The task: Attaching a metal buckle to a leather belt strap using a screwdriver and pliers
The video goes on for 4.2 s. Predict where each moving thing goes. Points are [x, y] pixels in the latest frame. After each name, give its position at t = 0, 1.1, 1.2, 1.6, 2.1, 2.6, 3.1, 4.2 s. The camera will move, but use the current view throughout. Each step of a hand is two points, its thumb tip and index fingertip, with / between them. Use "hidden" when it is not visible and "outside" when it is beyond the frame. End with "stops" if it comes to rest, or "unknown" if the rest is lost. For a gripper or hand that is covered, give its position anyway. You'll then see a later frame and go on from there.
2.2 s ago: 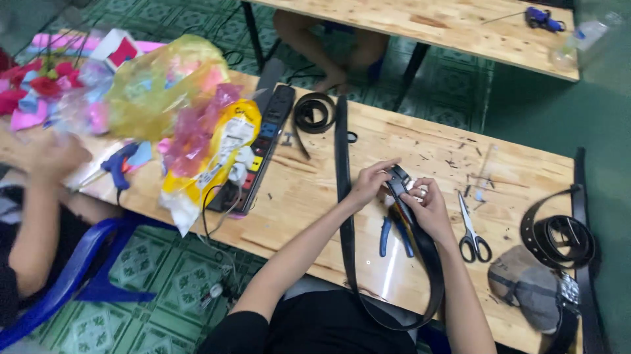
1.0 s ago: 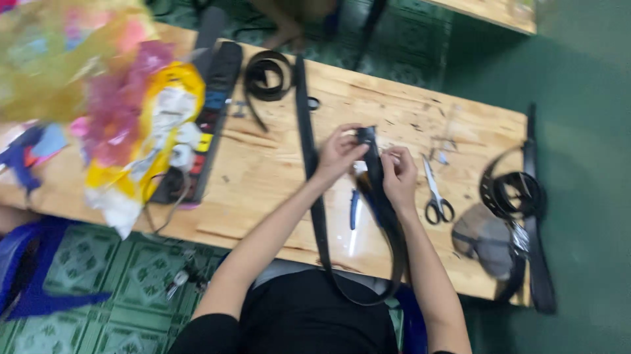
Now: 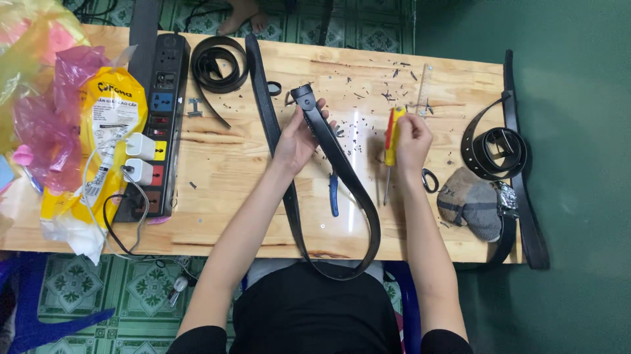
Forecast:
black leather belt with metal buckle: [347, 175] [336, 185] stops
yellow and red screwdriver: [391, 148] [387, 122] stops
left hand: [301, 105]/[314, 101] [315, 113]/[318, 105] [316, 112]/[320, 104] [314, 114]/[317, 104] [315, 112]/[319, 103] [316, 111]/[319, 104] [317, 114]/[318, 111] [315, 107]/[316, 112]
right hand: [396, 121]/[391, 118] [425, 135]/[442, 121] [423, 135]/[441, 119] stops

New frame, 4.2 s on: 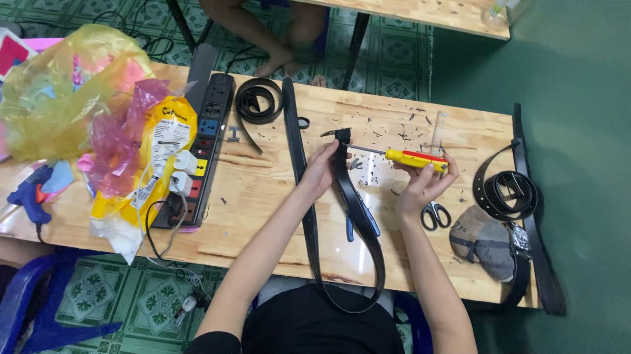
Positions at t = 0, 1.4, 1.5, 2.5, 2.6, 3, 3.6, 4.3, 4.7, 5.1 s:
yellow and red screwdriver: [402, 156] [388, 163] [388, 162] [393, 158] [391, 160] [390, 161] [390, 162] [390, 164] [392, 160] [396, 159]
right hand: [435, 167]/[450, 157] [415, 177]/[429, 168] [415, 175]/[429, 167] [422, 167]/[442, 158] [416, 169]/[436, 157] [411, 172]/[421, 158] [410, 164]/[423, 159] [410, 165]/[419, 166] [409, 160]/[418, 160] [419, 152]/[421, 163]

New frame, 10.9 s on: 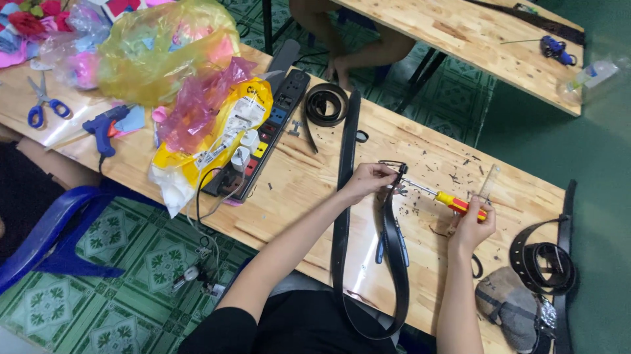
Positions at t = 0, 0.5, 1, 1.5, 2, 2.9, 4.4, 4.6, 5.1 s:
right hand: [476, 196]/[475, 203] [475, 199]/[475, 205] [475, 200]/[473, 205] [478, 203]/[476, 207] [478, 204]/[477, 207] [476, 203]/[484, 203] [481, 206]/[482, 195] [480, 204]/[492, 196] [483, 209]/[484, 195]

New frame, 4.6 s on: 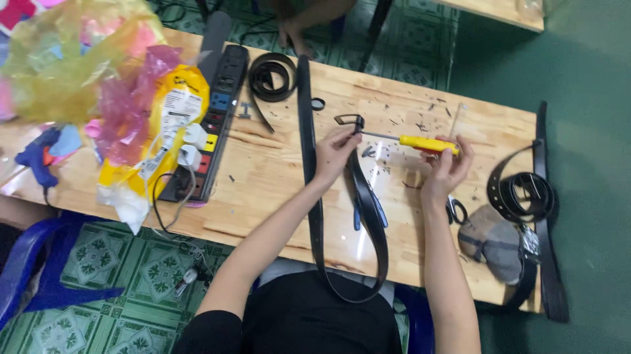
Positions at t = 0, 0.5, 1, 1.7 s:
yellow and red screwdriver: [413, 142] [415, 148] [411, 147] [400, 150]
right hand: [451, 149]/[462, 138] [453, 153]/[452, 139] [442, 144]/[438, 144] [397, 163]/[408, 155]

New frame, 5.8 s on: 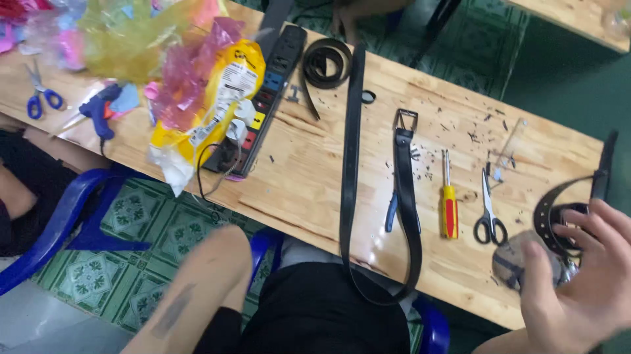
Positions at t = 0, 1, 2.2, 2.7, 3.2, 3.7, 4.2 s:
black leather belt with metal buckle: [407, 205] [411, 205] [396, 210] [398, 204] [397, 205] [403, 207] [420, 216]
left hand: [29, 286]/[13, 270] [416, 152]/[402, 120] [401, 153]/[391, 129] [401, 151]/[392, 130] [407, 153]/[398, 128] [414, 145]/[387, 113] [413, 142]/[412, 127]
right hand: [534, 232]/[591, 217] [418, 169]/[442, 139] [410, 174]/[413, 160] [408, 172]/[410, 161] [410, 174]/[411, 161] [408, 168]/[420, 151] [429, 174]/[427, 154]

